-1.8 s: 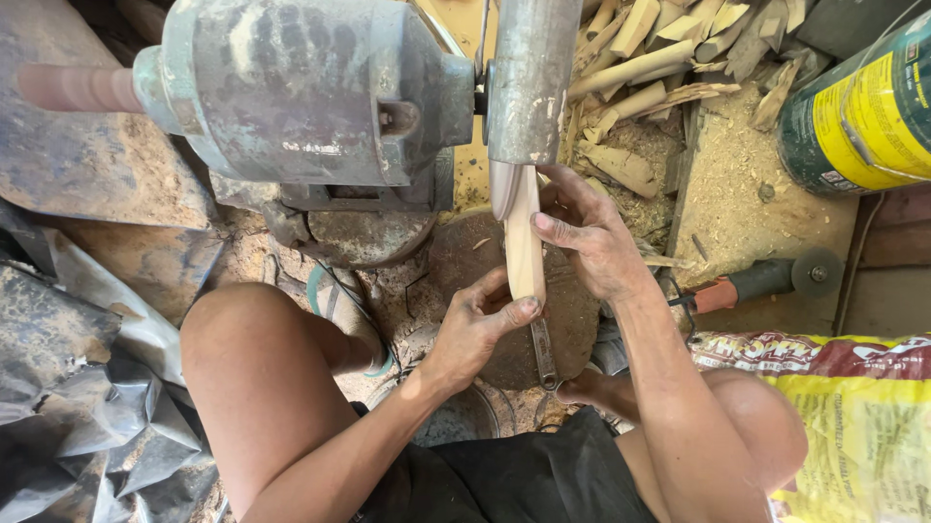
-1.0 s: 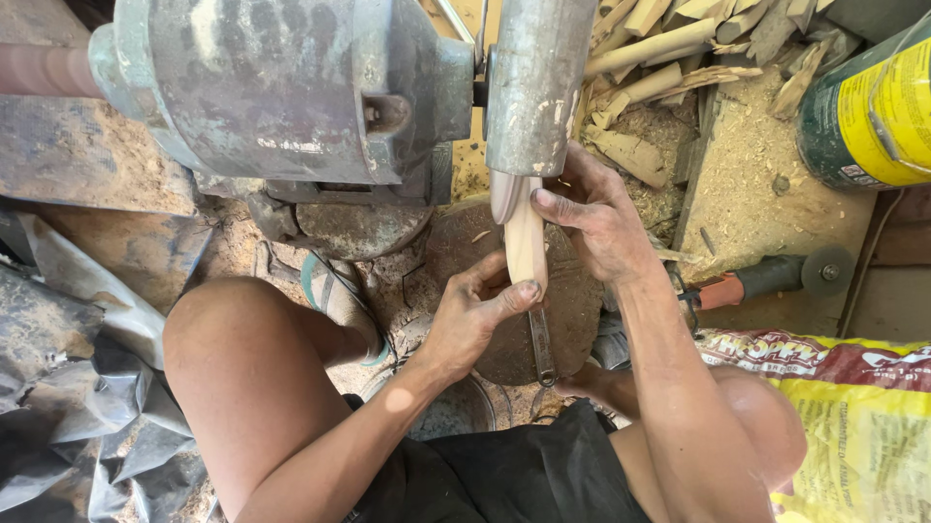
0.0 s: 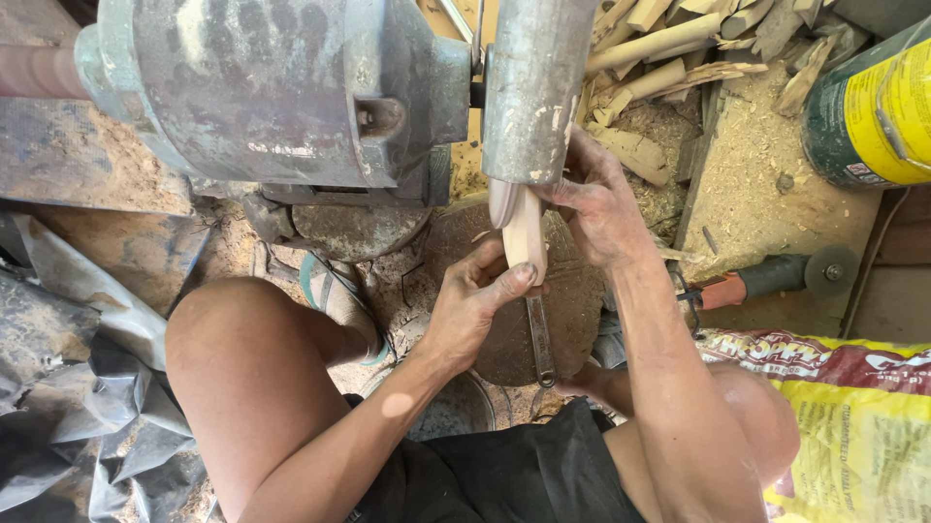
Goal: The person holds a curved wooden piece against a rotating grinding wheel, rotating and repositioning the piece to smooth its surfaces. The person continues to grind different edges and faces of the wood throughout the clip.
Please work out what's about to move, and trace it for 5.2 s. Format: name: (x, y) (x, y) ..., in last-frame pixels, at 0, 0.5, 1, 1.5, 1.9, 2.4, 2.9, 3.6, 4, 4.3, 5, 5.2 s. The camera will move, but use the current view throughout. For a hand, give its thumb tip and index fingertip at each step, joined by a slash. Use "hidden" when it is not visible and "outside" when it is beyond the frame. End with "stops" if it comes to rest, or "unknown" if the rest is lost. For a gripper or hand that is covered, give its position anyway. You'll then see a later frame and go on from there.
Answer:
curved pale wooden piece: (525, 224) (519, 238) (526, 223) (540, 223) (544, 244) (522, 241) (532, 230) (535, 230) (531, 231) (536, 230) (538, 243) (534, 244)
left hand: (528, 272)/(534, 246) (529, 306)/(533, 275) (535, 277)/(536, 252) (552, 281)/(531, 248) (550, 335)/(545, 284) (537, 317)/(533, 272) (544, 281)/(536, 247) (540, 263)/(534, 235) (543, 279)/(535, 245) (544, 262)/(537, 234) (554, 302)/(545, 270) (548, 303)/(540, 272)
right hand: (535, 188)/(541, 120) (527, 215)/(528, 157) (539, 184)/(541, 125) (563, 165)/(555, 124) (557, 205)/(562, 167) (537, 170)/(521, 156) (538, 152)/(530, 150) (528, 142)/(528, 137) (537, 140)/(527, 139) (539, 138)/(532, 134) (558, 179)/(553, 166) (555, 172)/(535, 167)

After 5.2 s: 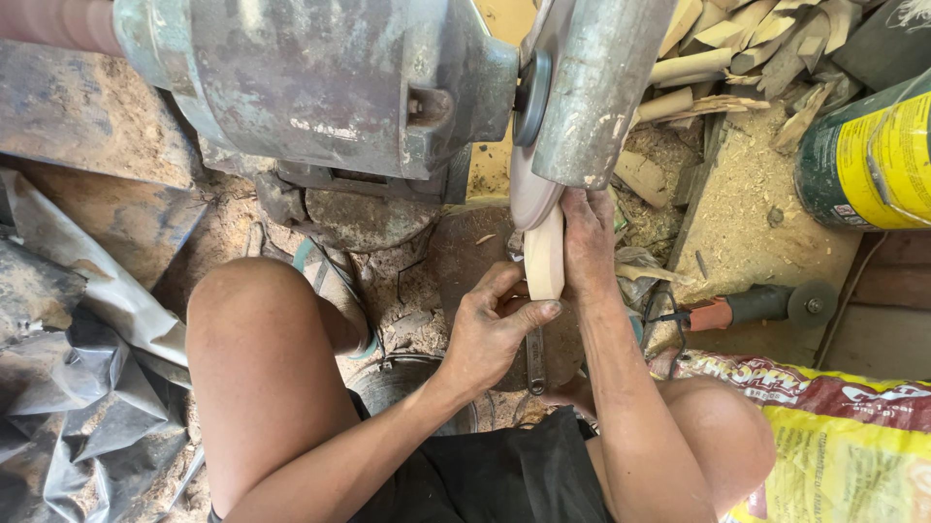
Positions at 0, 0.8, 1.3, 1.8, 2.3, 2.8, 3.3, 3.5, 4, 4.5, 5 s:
curved pale wooden piece: (545, 248) (546, 239) (539, 243) (549, 228) (566, 236) (547, 235) (551, 229) (564, 231) (566, 272) (553, 236) (551, 226)
left hand: (557, 308)/(549, 277) (556, 287)/(549, 258) (551, 310)/(545, 282) (553, 267)/(550, 247) (572, 296)/(561, 265) (560, 290)/(551, 259) (557, 258)/(552, 237) (564, 273)/(561, 248) (520, 268)/(532, 233) (542, 258)/(524, 215) (553, 254)/(537, 219)
right hand: (575, 179)/(552, 172) (566, 164)/(552, 163) (560, 177)/(552, 155) (571, 150)/(555, 149) (593, 183)/(559, 190) (572, 168)/(550, 164) (573, 155)/(548, 167) (576, 163)/(550, 175) (565, 225)/(536, 252) (598, 234)/(570, 206) (582, 216)/(568, 189)

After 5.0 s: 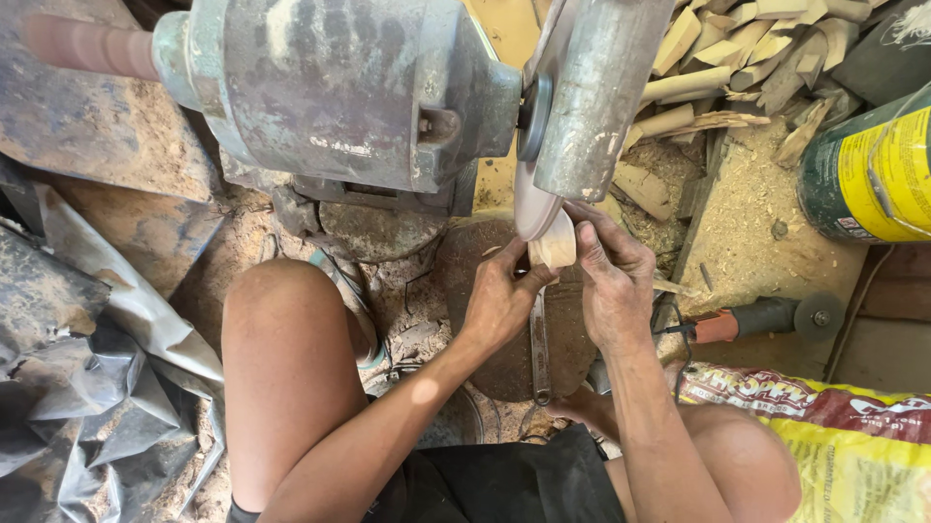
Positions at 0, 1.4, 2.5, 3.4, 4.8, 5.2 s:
curved pale wooden piece: (554, 243) (551, 270) (539, 292) (557, 246) (540, 253) (541, 258)
left hand: (557, 270)/(541, 236) (562, 291)/(560, 290) (493, 315)/(485, 263) (528, 275)/(530, 255) (506, 260)/(524, 251) (504, 273)/(525, 268)
right hand: (584, 233)/(570, 207) (587, 217)/(584, 207) (589, 266)/(588, 249) (586, 223)/(572, 196) (572, 213)/(562, 184) (567, 231)/(559, 204)

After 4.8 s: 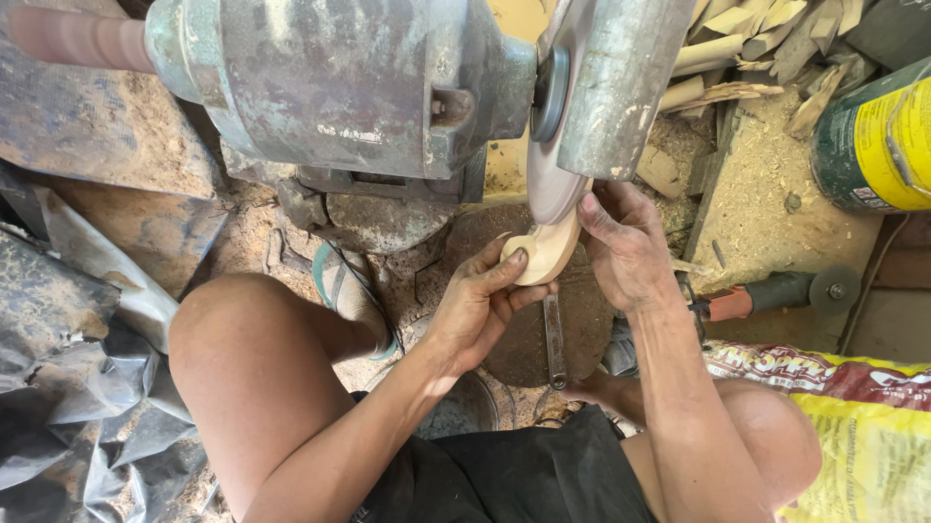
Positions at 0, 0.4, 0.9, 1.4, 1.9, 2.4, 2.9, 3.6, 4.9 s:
curved pale wooden piece: (553, 243) (553, 247) (567, 245) (567, 226) (558, 232) (546, 248) (576, 248) (587, 223) (568, 228)
left hand: (518, 251)/(535, 241) (515, 264)/(536, 258) (528, 290)/(503, 249) (531, 237)/(541, 226) (524, 235)/(539, 229) (514, 260)/(529, 241) (541, 306)/(517, 260) (569, 303)/(537, 240) (534, 241)/(548, 235)
right hand: (586, 200)/(574, 170) (581, 219)/(570, 191) (605, 236)/(592, 196) (605, 183)/(588, 159) (591, 186)/(580, 165) (575, 215)/(571, 186) (605, 254)/(588, 214) (627, 231)/(604, 192) (607, 182)/(584, 158)

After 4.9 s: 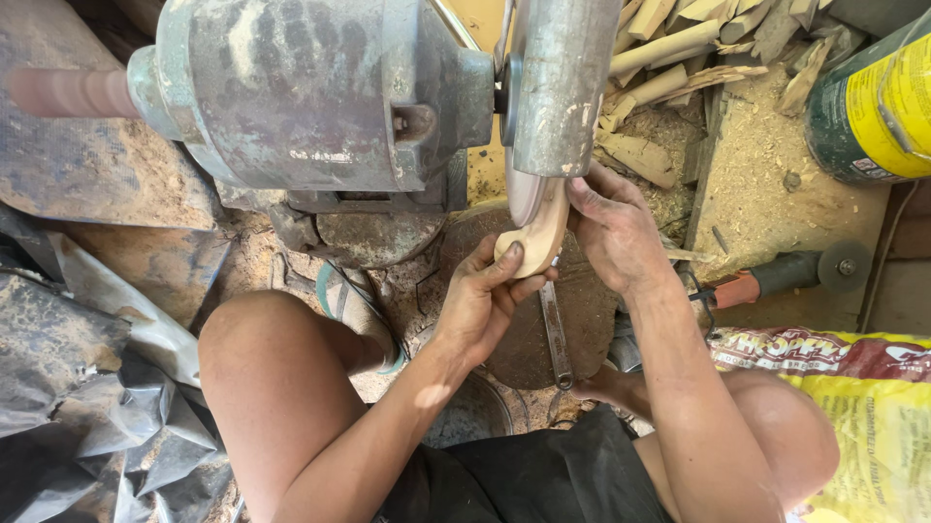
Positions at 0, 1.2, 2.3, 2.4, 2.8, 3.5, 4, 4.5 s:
curved pale wooden piece: (545, 230) (541, 237) (542, 243) (543, 244) (535, 256) (557, 258) (553, 242) (543, 251)
left hand: (513, 245)/(529, 237) (506, 251)/(533, 239) (509, 248)/(536, 240) (506, 254)/(535, 243) (501, 269)/(530, 261) (526, 292)/(530, 269) (520, 243)/(534, 234) (509, 257)/(522, 238)
right hand: (576, 181)/(555, 159) (560, 186)/(550, 164) (565, 159)/(550, 145) (560, 175)/(557, 152) (561, 184)/(538, 178) (606, 203)/(574, 167) (589, 162)/(575, 157) (549, 197)/(550, 165)

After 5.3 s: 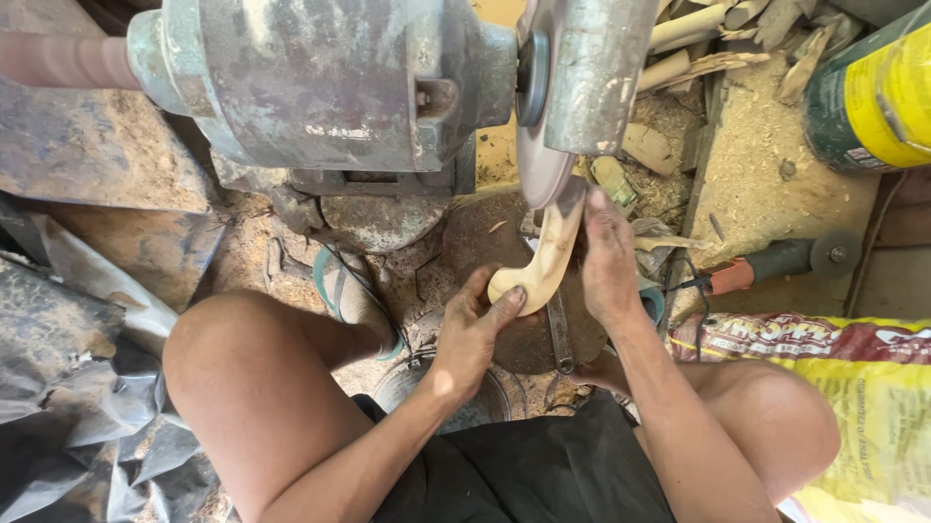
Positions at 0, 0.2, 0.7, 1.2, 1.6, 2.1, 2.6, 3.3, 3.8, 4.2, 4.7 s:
curved pale wooden piece: (551, 254) (556, 245) (560, 219) (560, 227) (546, 237) (548, 238) (554, 216) (550, 213) (551, 219) (547, 226) (545, 232)
left hand: (520, 291)/(515, 267) (525, 295)/(512, 264) (557, 300)/(529, 244) (559, 269)/(560, 240) (530, 284)/(545, 258) (545, 300)/(544, 265) (562, 256)/(548, 214) (555, 234)/(551, 206) (548, 244)/(547, 217) (537, 253)/(543, 224) (529, 270)/(542, 252)
right hand: (599, 202)/(558, 190) (629, 197)/(568, 184) (589, 222)/(577, 172) (584, 184)/(563, 162) (559, 199)/(546, 179) (570, 211)/(558, 180) (587, 167)/(571, 145) (578, 161)/(572, 146) (568, 173)/(562, 142) (564, 180)/(554, 161) (558, 202)/(550, 180)

